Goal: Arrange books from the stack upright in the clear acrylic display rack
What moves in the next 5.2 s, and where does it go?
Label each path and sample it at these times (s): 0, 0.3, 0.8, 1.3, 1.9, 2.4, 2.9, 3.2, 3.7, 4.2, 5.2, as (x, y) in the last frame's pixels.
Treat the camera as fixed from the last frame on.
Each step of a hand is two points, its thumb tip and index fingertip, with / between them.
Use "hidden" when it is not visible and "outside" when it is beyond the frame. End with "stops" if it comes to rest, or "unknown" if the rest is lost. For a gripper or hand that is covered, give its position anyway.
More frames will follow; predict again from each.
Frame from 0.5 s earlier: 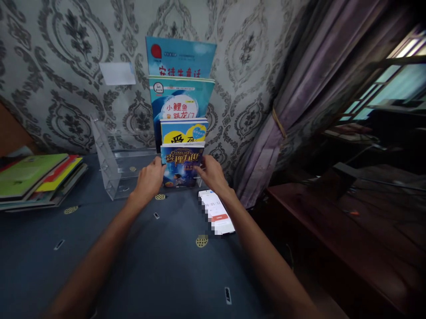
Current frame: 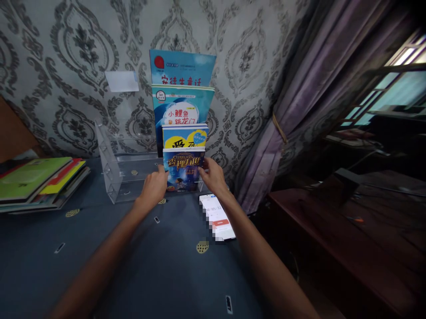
green book with girl on cover: (32, 176) (32, 176) (32, 176) (32, 176) (32, 176) (23, 185) (33, 210) (104, 249) (116, 270) (137, 286) (135, 282)
left hand: (167, 172)/(163, 172) (167, 172)/(164, 173) (168, 173)/(164, 173) (168, 175)/(162, 174) (72, 179)/(56, 171) (37, 208)/(29, 194) (47, 230)/(52, 230) (132, 255)/(129, 263) (93, 252)/(96, 242) (132, 246)/(139, 222) (136, 245)/(139, 221)
right hand: (199, 168)/(198, 160) (201, 168)/(198, 161) (201, 168)/(199, 160) (201, 166)/(200, 156) (210, 166)/(226, 146) (203, 180)/(206, 163) (137, 238)/(127, 234) (144, 230)/(141, 225) (146, 242)/(138, 240) (126, 259)/(124, 245) (155, 271)/(158, 234)

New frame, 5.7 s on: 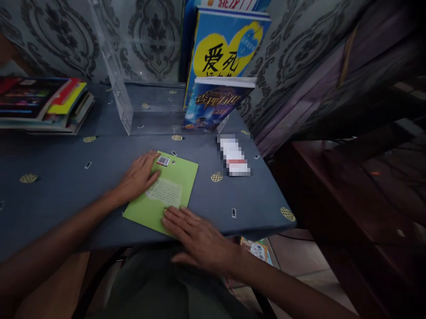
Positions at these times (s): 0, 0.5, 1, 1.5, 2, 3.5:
green book with girl on cover: (163, 193) (162, 195) (168, 240) (184, 186) (178, 177) (179, 181)
left hand: (158, 170)/(161, 156) (156, 179)/(165, 167) (158, 243)/(167, 207) (150, 182)/(163, 175) (156, 167)/(152, 157) (181, 159)/(188, 151)
right hand: (170, 256)/(161, 220) (176, 246)/(160, 240) (184, 255)/(169, 247) (206, 175)/(197, 169) (186, 152)/(193, 134) (198, 140)/(186, 134)

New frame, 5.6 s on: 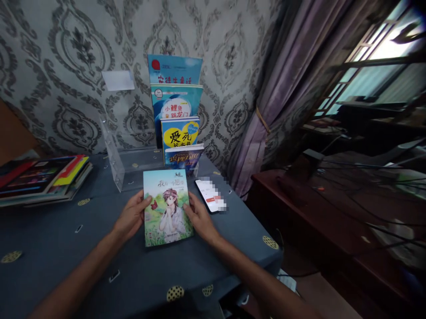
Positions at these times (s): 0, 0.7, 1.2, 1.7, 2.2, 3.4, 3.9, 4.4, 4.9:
green book with girl on cover: (167, 206) (174, 187) (184, 152) (183, 158) stops
left hand: (156, 196)/(157, 190) (156, 191)/(158, 188) (164, 157)/(166, 154) (167, 161)/(167, 158) (168, 163)/(164, 163) stops
right hand: (183, 204)/(181, 190) (190, 194)/(188, 193) (197, 155)/(196, 153) (196, 159)/(195, 157) stops

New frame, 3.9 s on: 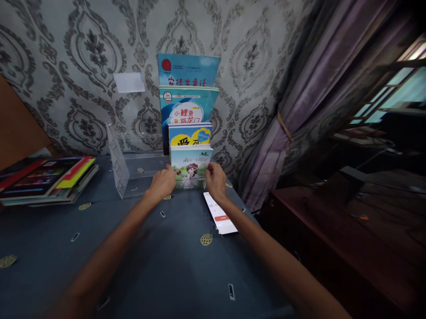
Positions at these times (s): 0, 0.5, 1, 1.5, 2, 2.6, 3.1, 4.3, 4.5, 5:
black and blue Earth book: (41, 175) (41, 175) (41, 175) (41, 175) (41, 175) (41, 175) (33, 182) (126, 254) (133, 247) (143, 241)
left hand: (173, 173)/(170, 171) (171, 174)/(170, 170) (172, 175)/(171, 171) (170, 177)/(169, 171) (167, 186)/(163, 179) (56, 184)/(43, 182) (40, 200)/(46, 188) (164, 228)/(164, 232) (163, 226)/(172, 215) (122, 227)/(137, 213)
right hand: (208, 171)/(204, 168) (207, 171)/(205, 166) (208, 170)/(204, 167) (206, 171)/(205, 166) (204, 173)/(205, 169) (169, 214)/(163, 209) (155, 234)/(146, 235) (168, 212)/(158, 217) (166, 212)/(161, 214) (164, 223)/(163, 214)

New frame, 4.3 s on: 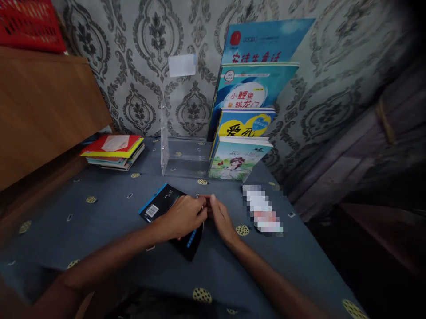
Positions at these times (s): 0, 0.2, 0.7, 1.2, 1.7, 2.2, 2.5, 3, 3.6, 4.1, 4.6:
black and blue Earth book: (173, 218) (178, 215) (183, 214) (182, 213) (180, 212) (181, 213) (179, 229) (177, 282) (181, 205) stops
left hand: (205, 208)/(203, 212) (204, 206)/(213, 199) (165, 198)/(176, 190) (162, 196)/(171, 189) (166, 195)/(172, 188) (170, 215)/(174, 195) (166, 241)/(172, 209) (136, 291)/(164, 256) (162, 189)/(161, 186) (172, 193)/(175, 186) (174, 196)/(178, 187)
right hand: (212, 194)/(197, 198) (209, 194)/(200, 195) (202, 205)/(201, 196) (200, 206)/(193, 197) (188, 217)/(192, 200) (186, 249)/(186, 205) (189, 279)/(185, 221) outside/(186, 281) (200, 203)/(204, 193) (186, 203)/(185, 190) (189, 205)/(195, 190)

